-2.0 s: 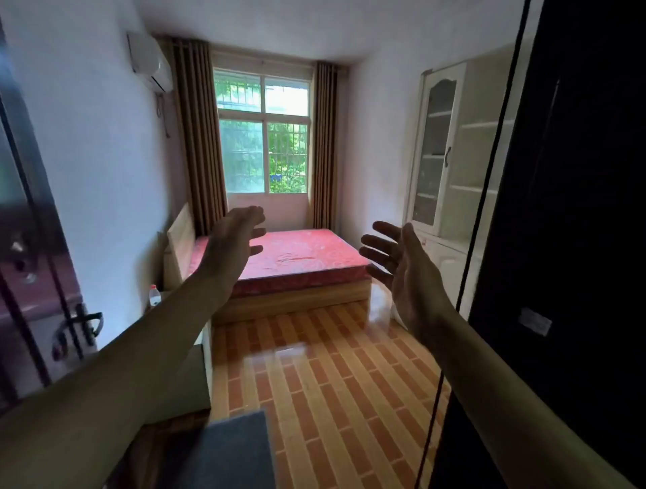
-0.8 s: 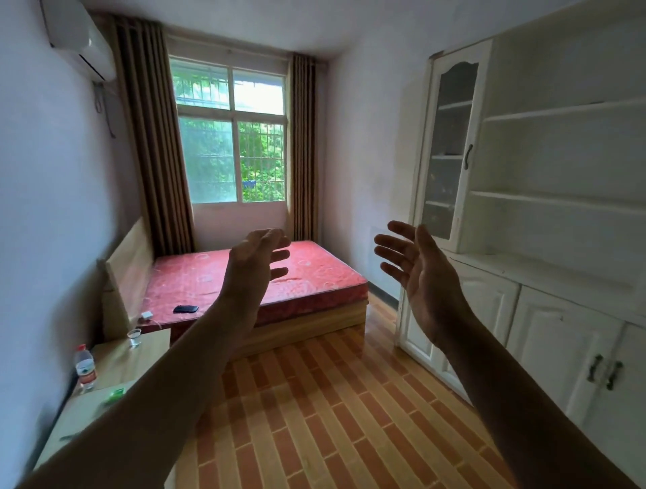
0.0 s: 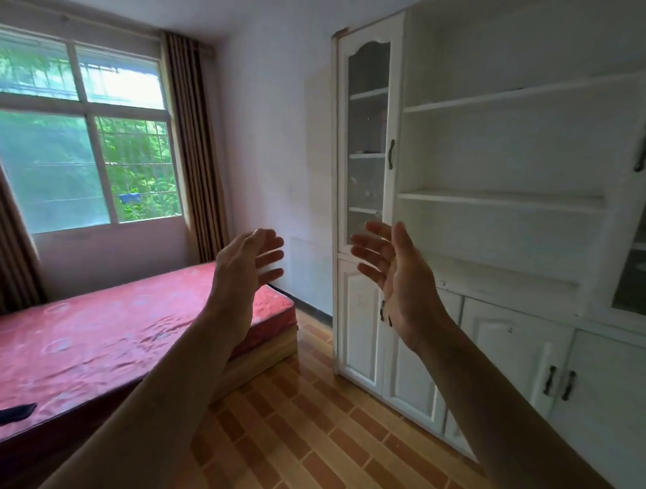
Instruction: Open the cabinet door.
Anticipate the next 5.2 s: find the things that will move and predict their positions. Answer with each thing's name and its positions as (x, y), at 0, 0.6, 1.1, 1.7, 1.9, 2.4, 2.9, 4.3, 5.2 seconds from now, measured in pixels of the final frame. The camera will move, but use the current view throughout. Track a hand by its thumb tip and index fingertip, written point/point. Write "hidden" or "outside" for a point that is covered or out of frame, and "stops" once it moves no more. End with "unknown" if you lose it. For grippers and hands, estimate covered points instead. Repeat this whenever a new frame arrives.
white cabinet door with glass pane: (368, 141) (368, 141) (368, 141) (368, 141) (368, 141) (368, 141) (369, 152) (338, 159) (314, 161)
left hand: (260, 233)/(277, 235) (306, 189)/(312, 191) (340, 171)/(345, 172) (359, 167)/(364, 168) (362, 159)/(368, 160) (386, 155)/(389, 155) (392, 158)/(391, 156) (342, 163)/(335, 157) (297, 171)/(295, 166)
right hand: (396, 222)/(363, 224) (377, 173)/(359, 176) (393, 164)/(380, 165) (401, 161)/(393, 162) (404, 155)/(396, 155) (407, 154)/(398, 155) (400, 158)/(399, 160) (343, 168)/(342, 165) (303, 165)/(296, 166)

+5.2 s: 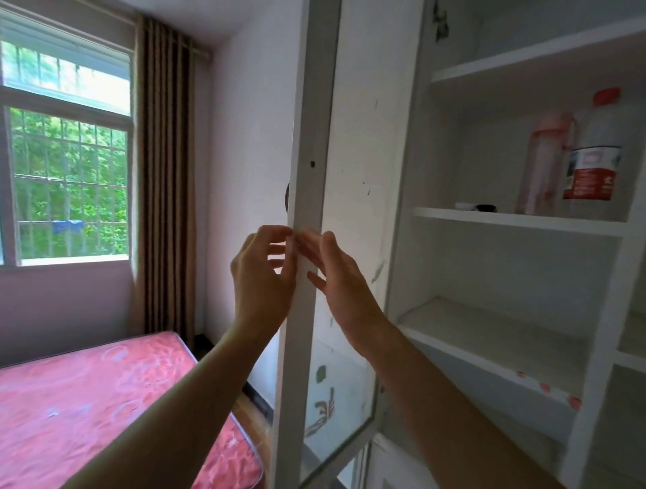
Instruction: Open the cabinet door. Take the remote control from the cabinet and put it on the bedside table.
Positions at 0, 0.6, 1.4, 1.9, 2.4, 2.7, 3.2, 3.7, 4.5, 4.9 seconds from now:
white cabinet door with glass pane: (345, 214) (340, 213) (346, 199) stops
white remote control: (465, 207) (465, 207) (465, 207) (465, 207) (465, 207) (465, 207) (463, 207) (463, 185) (460, 180) (483, 198)
left hand: (296, 247)/(291, 231) (293, 248)/(287, 233) (450, 229)/(451, 229) (476, 195)/(479, 197) (465, 182)/(469, 189) (467, 183)/(468, 191) (459, 200)/(454, 195) (458, 200)/(461, 185) (451, 193)/(450, 173) (469, 210)/(465, 191)
right hand: (320, 234)/(291, 232) (321, 237)/(294, 232) (549, 207)/(504, 207) (548, 174)/(511, 188) (502, 160)/(473, 180) (491, 155)/(479, 175) (476, 174)/(472, 180) (463, 191)/(467, 183) (464, 195)/(471, 175) (482, 211)/(490, 189)

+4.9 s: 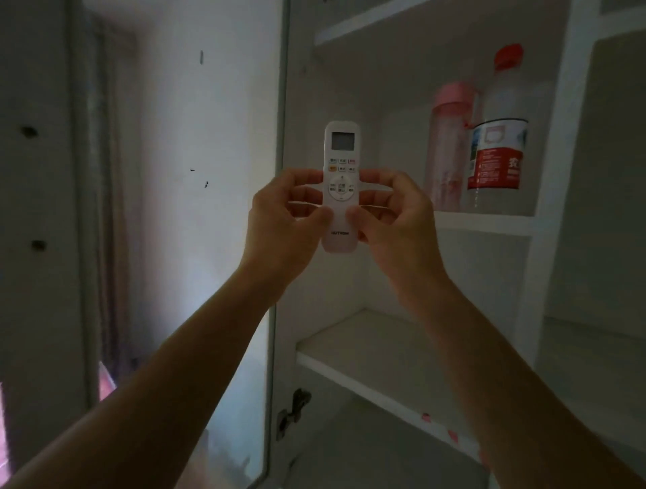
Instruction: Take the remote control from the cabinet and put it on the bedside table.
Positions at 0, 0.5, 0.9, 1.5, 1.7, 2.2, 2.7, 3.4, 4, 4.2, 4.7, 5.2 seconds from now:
white remote control: (341, 188) (247, 244) outside hidden hidden hidden hidden hidden hidden hidden hidden hidden
left hand: (331, 206)/(323, 178) (233, 274)/(214, 228) outside unknown
right hand: (348, 207)/(358, 176) (255, 263)/(275, 221) outside unknown

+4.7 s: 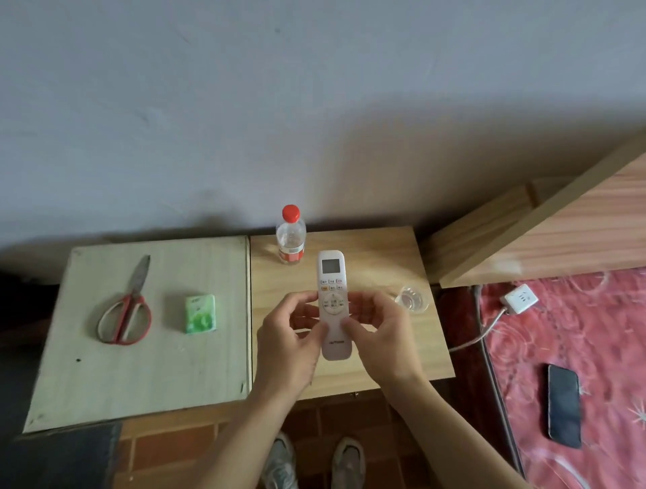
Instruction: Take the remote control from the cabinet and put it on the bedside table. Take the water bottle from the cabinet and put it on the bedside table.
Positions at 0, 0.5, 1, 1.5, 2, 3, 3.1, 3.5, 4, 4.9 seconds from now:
white remote control: (334, 305) (314, 335) (314, 333) (321, 331) (321, 331) (321, 331) (321, 331) hidden hidden hidden
left hand: (329, 323)/(322, 297) (310, 352)/(309, 333) (308, 347)/(310, 329) (303, 332)/(303, 324) (328, 223)/(333, 218) unknown
right hand: (344, 322)/(343, 300) (326, 353)/(326, 337) (328, 348)/(322, 333) (325, 331)/(332, 320) (404, 221)/(386, 226) unknown

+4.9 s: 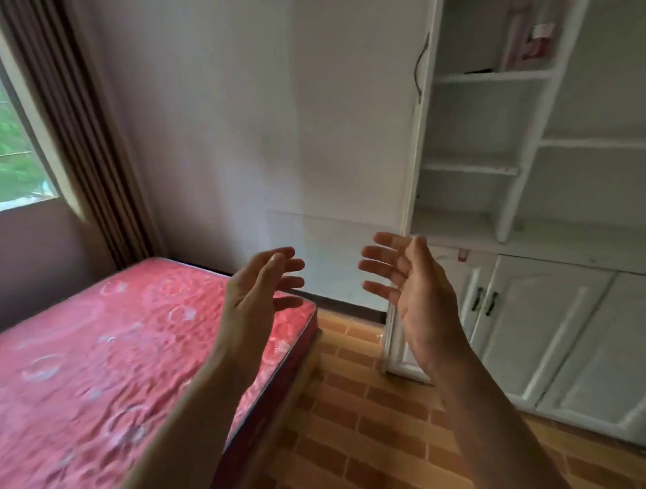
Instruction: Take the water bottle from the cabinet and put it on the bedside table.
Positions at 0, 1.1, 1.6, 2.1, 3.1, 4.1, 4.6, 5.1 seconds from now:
clear water bottle with red cap: (539, 37) (539, 37) (539, 37) (539, 37) (539, 37) (544, 32) (539, 28) (522, 29)
left hand: (276, 259)/(295, 254) (464, 172)/(476, 174) (507, 142)/(518, 142) (506, 116)/(515, 114) (515, 39)/(521, 42) (540, 42)/(539, 40) (529, 40)/(525, 30) (512, 42)/(509, 35)
right hand: (418, 238)/(373, 239) (563, 158)/(529, 163) (586, 135)/(556, 137) (558, 103)/(535, 106) (553, 28)/(536, 33) (543, 36)/(542, 36) (538, 40)/(550, 25) (520, 40)/(532, 26)

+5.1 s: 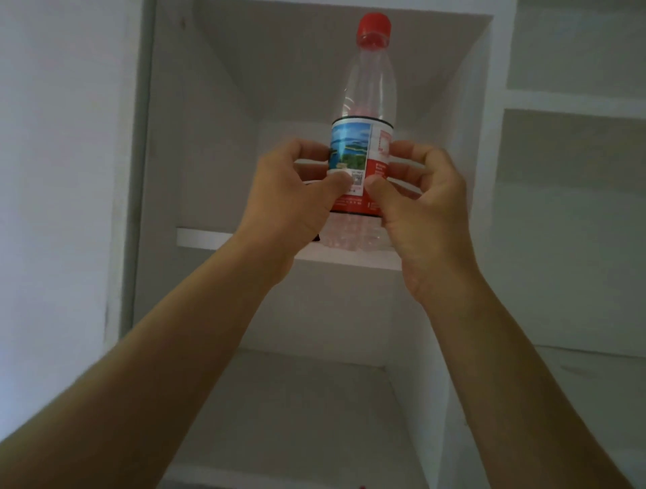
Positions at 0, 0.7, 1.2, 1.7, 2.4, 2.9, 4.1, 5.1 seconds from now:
clear water bottle with red cap: (362, 141) (303, 190) hidden hidden hidden hidden hidden hidden
left hand: (346, 174)/(336, 157) (288, 251)/(262, 198) unknown
right hand: (365, 172)/(389, 144) (310, 238)/(327, 196) unknown

